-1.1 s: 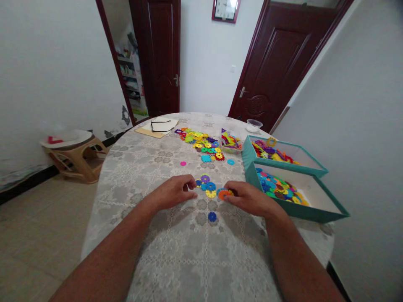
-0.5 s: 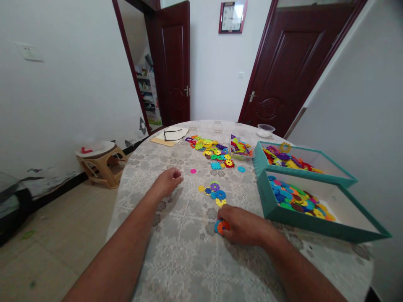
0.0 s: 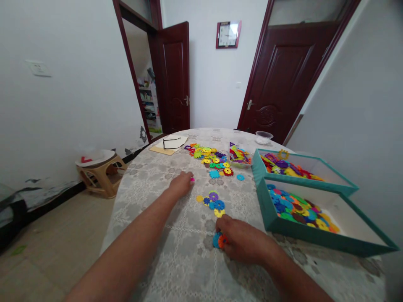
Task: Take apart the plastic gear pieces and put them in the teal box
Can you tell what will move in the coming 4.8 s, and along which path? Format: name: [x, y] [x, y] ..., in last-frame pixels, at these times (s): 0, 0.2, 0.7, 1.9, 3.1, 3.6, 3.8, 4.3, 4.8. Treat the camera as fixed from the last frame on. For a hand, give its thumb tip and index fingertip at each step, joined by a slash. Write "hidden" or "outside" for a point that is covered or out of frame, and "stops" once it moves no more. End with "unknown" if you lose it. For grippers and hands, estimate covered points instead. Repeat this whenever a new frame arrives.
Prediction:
small pink gear: [192, 179] [192, 180] [208, 200] [208, 210] hidden hidden hidden hidden hidden
left hand: [192, 183]/[192, 178] [193, 182]/[192, 180] [207, 204]/[207, 202] [206, 212]/[211, 211] [206, 206]/[212, 203] [199, 203]/[205, 190] [196, 204]/[199, 200] [197, 206]/[202, 204] [198, 207]/[202, 208]
right hand: [228, 245]/[220, 239] [228, 244]/[222, 241] [282, 190]/[279, 184] [227, 201]/[223, 193] [277, 185]/[276, 176] [217, 214]/[217, 213] [219, 212]/[219, 213] [212, 208]/[210, 203] [212, 210]/[211, 203]

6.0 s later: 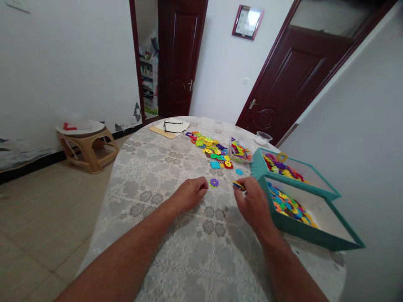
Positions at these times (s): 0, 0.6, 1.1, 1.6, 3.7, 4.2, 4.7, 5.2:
lime green square piece: hidden hidden hidden hidden hidden [197, 148] [201, 172] [210, 199]
left hand: [204, 192]/[207, 192] [202, 193]/[204, 194] [202, 196]/[203, 196] [201, 197]/[204, 196] [205, 137]/[203, 134] [208, 141]/[203, 140] [215, 160]/[209, 157] [221, 179]/[214, 174]
right hand: [238, 188]/[236, 188] [231, 191]/[224, 180] [213, 187]/[211, 180] [221, 183]/[216, 180] unknown

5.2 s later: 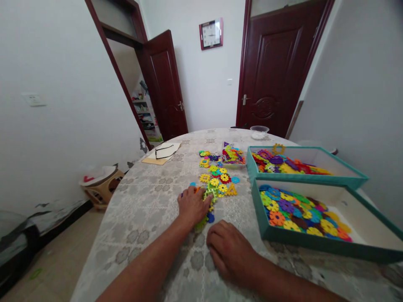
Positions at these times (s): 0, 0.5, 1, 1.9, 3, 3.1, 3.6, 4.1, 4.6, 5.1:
lime green square piece: [201, 223] [199, 236] [199, 236] [199, 236] [199, 236] [199, 236] [199, 236] [199, 236] [199, 236] [193, 241]
red and orange triangle pieces: hidden [198, 212] [198, 212] [197, 217] [201, 213] [201, 213] [222, 175] hidden hidden hidden
left hand: [211, 196]/[206, 192] [192, 209]/[196, 202] [186, 231]/[191, 210] [185, 228]/[189, 223] [192, 220]/[195, 221] [192, 220]/[194, 220] [182, 228]/[183, 221] [176, 238]/[184, 224] [176, 234]/[182, 217] [177, 229]/[187, 215]
right hand: [213, 250]/[209, 249] [219, 235]/[214, 220] [214, 226]/[210, 214] [207, 215]/[210, 215] [197, 220]/[201, 213] [194, 223]/[198, 215] [221, 181]/[219, 180] [220, 175]/[219, 172] [208, 216]/[208, 216] [197, 237]/[198, 233]

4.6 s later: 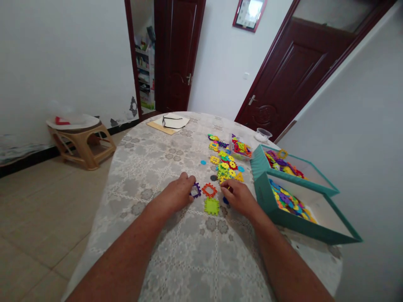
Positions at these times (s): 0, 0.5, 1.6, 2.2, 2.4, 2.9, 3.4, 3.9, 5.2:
lime green square piece: [212, 206] [209, 207] [204, 197] [208, 196] [208, 196] [208, 198] [207, 199] stops
yellow square frame piece: [225, 182] [225, 182] [225, 182] [225, 182] [220, 186] [216, 187] [209, 191] stops
lime green square frame piece: hidden hidden hidden hidden [219, 175] [219, 175] [217, 177] [221, 179] [206, 192]
left hand: [190, 199]/[195, 187] [191, 195]/[201, 186] [198, 193]/[203, 191] [201, 195]/[203, 193] [201, 195]/[204, 194] [202, 197]/[210, 186] [200, 200]/[202, 197] [199, 202]/[203, 195] [199, 200]/[201, 197]
right hand: [222, 190]/[220, 191] [213, 205]/[215, 201] [211, 191]/[209, 195] [225, 188]/[225, 176] [221, 190]/[219, 181] [219, 188]/[220, 193] [225, 188]/[218, 179] [226, 188]/[223, 186] [231, 184]/[226, 179]

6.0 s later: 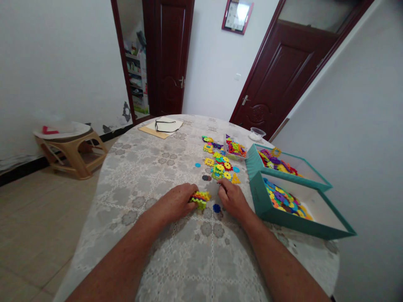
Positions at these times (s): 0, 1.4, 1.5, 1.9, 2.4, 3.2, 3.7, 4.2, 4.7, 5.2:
lime green square piece: [200, 203] [266, 158] hidden hidden hidden hidden hidden hidden hidden hidden
left hand: [193, 204]/[197, 201] [201, 197]/[199, 193] [201, 198]/[199, 195] [199, 201]/[198, 196] [200, 197]/[199, 193] [215, 141]/[211, 137] unknown
right hand: [221, 189]/[215, 185] [268, 164]/[267, 153] [282, 159]/[284, 151] [271, 165]/[269, 159] [216, 217]/[213, 217] [209, 216]/[209, 215] unknown

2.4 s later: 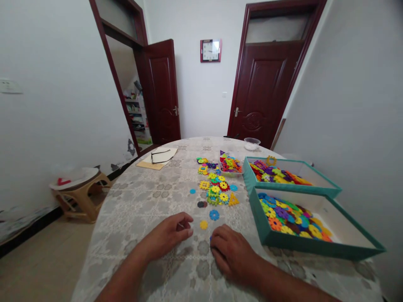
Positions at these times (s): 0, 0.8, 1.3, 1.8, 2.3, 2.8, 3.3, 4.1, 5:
left hand: [191, 232]/[192, 226] [209, 162]/[205, 158] unknown

